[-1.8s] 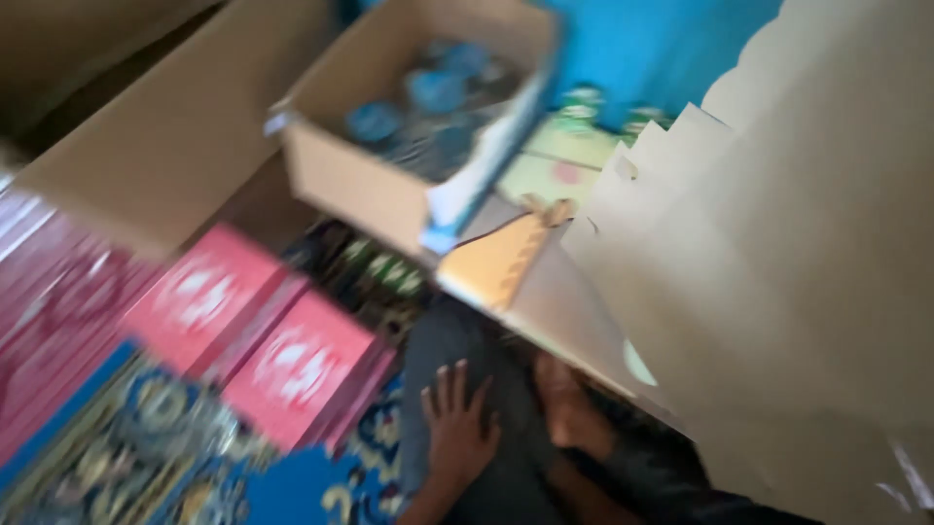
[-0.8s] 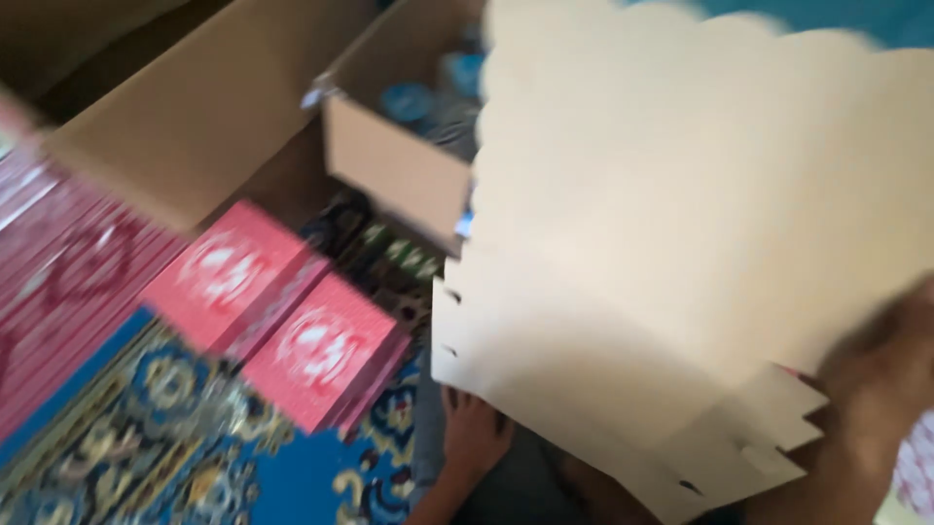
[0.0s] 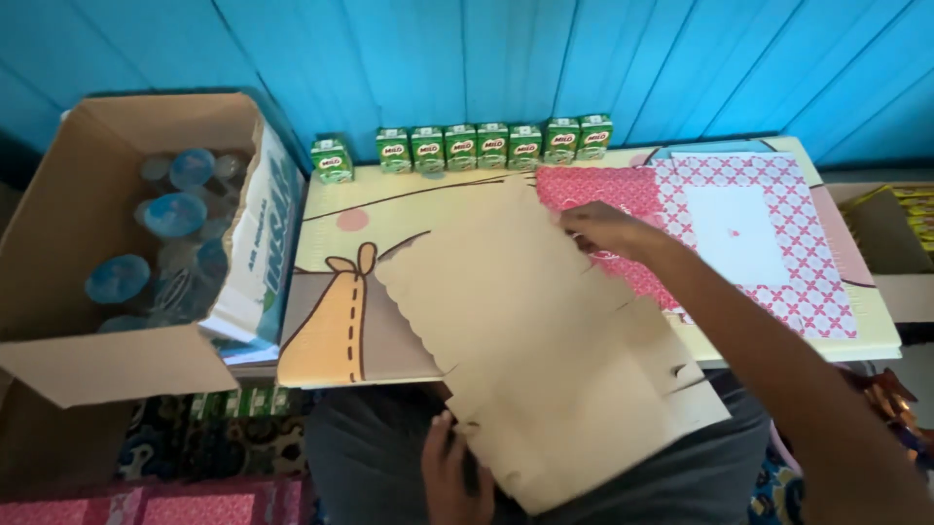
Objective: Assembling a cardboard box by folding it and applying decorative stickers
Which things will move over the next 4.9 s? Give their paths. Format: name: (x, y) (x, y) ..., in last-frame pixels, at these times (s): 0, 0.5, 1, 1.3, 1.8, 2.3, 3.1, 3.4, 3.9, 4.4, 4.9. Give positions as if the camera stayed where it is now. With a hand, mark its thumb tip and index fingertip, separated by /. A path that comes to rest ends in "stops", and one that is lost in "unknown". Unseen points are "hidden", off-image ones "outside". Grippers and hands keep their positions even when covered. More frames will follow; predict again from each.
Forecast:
flat cardboard box blank with plain brown side: (543, 343) (548, 357) (526, 360) (530, 365) (501, 341) (470, 319) (470, 316) (468, 317) (474, 307) (480, 296) (477, 299)
left hand: (483, 460)/(465, 428) (471, 459)/(425, 429) (450, 433)/(445, 417) (463, 441)/(449, 421) (472, 445)/(451, 421) (482, 439)/(472, 421) (479, 422)/(467, 403) (480, 419)/(477, 410) (482, 407)/(480, 399) (531, 440)/(535, 462) (556, 360)/(530, 305)
right hand: (555, 215)/(564, 239) (700, 299)/(701, 269) (656, 491)/(652, 466) (669, 455)/(689, 429) (676, 331)/(694, 297) (615, 273)/(615, 246) (615, 278)/(611, 251) (613, 278)/(609, 254) (611, 273)/(604, 255) (643, 344)/(641, 324) (630, 415)/(622, 377)

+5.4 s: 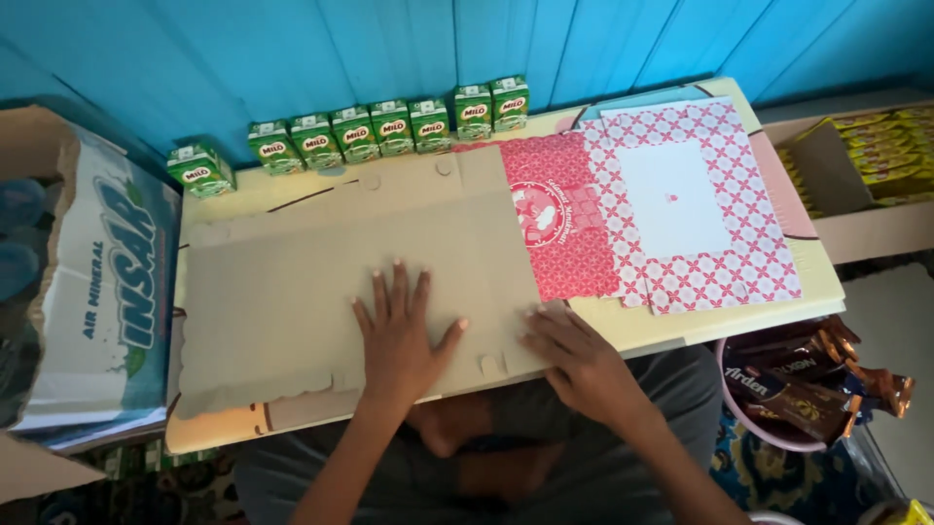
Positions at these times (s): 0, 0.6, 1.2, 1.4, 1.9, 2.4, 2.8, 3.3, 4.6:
left hand: (465, 327)/(423, 272) (490, 314)/(456, 263) (483, 306)/(455, 259) stops
right hand: (547, 364)/(521, 334) (529, 346)/(511, 322) (529, 320)/(511, 298) (522, 306)/(509, 282) (514, 297)/(513, 258) (543, 345)/(529, 320) (553, 354)/(533, 319) (527, 307)/(533, 286) (515, 309)/(544, 311)

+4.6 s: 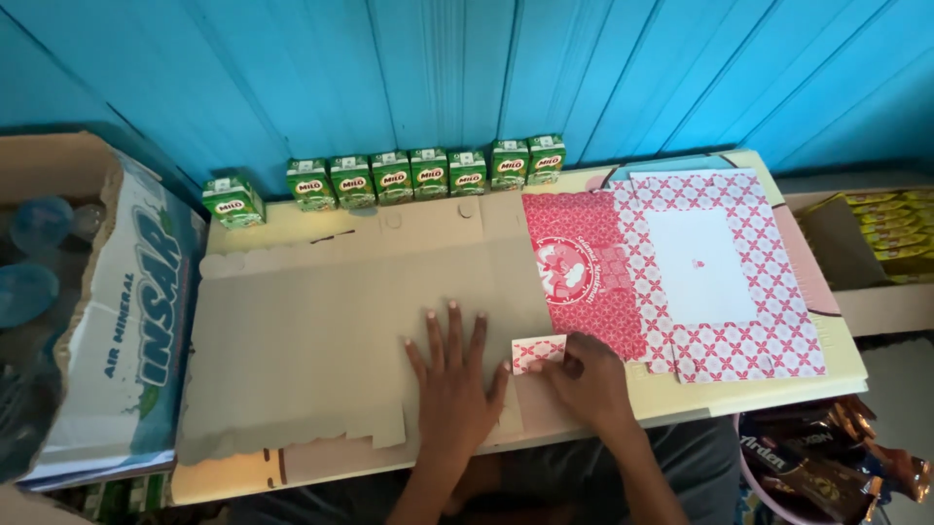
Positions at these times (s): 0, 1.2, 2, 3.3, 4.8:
right hand: (540, 367)/(570, 372) (534, 371)/(540, 319) (525, 384)/(544, 323) (532, 386)/(558, 324) (551, 370)/(561, 346)

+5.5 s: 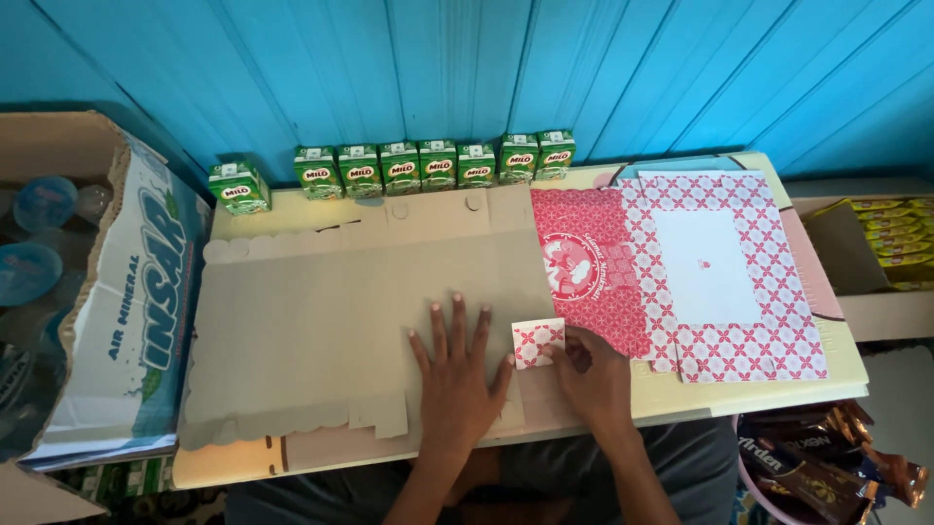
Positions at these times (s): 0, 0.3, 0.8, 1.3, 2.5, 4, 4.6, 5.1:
flat cardboard box blank with plain brown side: (369, 318) (372, 320) (373, 321) (371, 319) (370, 319) (376, 322) (391, 323) (384, 314)
right hand: (548, 351)/(557, 338) (552, 354)/(560, 338) (559, 362)/(565, 345) (557, 357)/(564, 337) (543, 358)/(563, 345) (548, 362)/(543, 350) (555, 407)/(549, 394) (538, 357)/(530, 349)

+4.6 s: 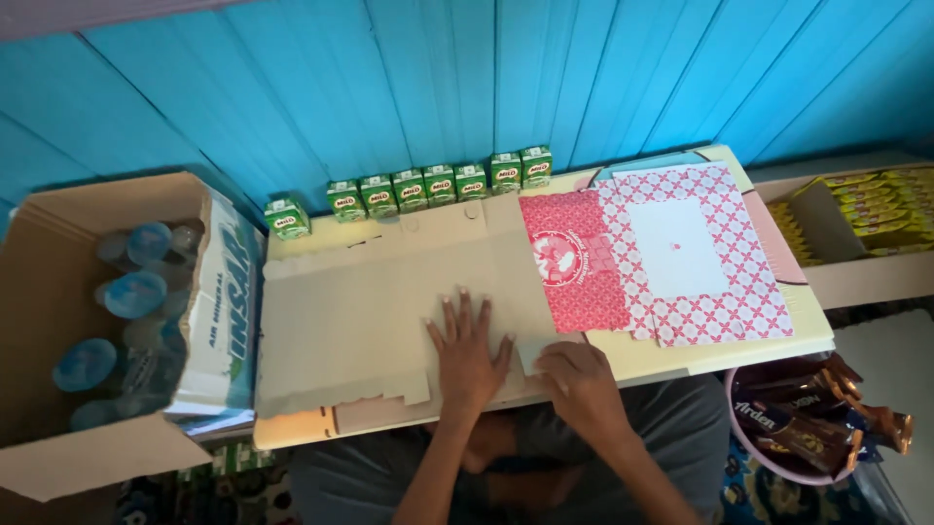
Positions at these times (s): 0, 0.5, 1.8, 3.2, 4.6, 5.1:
flat cardboard box blank with plain brown side: (406, 311) (402, 307) (399, 309) (395, 315) (388, 303) (388, 303)
left hand: (511, 340)/(489, 300) (508, 339)/(486, 300) (509, 340)/(484, 302) (498, 337)/(479, 308) (497, 431)/(496, 420) (456, 409)/(447, 408)
right hand: (545, 371)/(539, 361) (531, 333)/(524, 328) (545, 385)/(535, 364) (536, 342)/(536, 310) (512, 427)/(513, 402) (515, 368)/(517, 380)

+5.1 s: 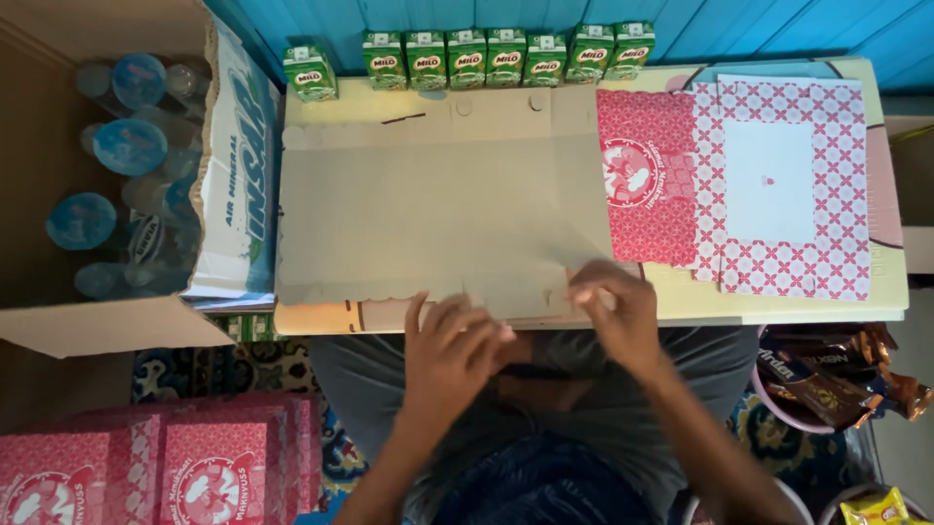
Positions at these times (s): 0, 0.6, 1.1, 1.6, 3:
left hand: (507, 331)/(498, 328) (492, 323)/(483, 281) (490, 313)/(484, 279) (480, 285)/(478, 268) (473, 266)/(470, 225)
right hand: (577, 295)/(575, 307) (559, 316)/(555, 262) (558, 316)/(555, 269) (560, 304)/(558, 262) (549, 263)/(545, 247)

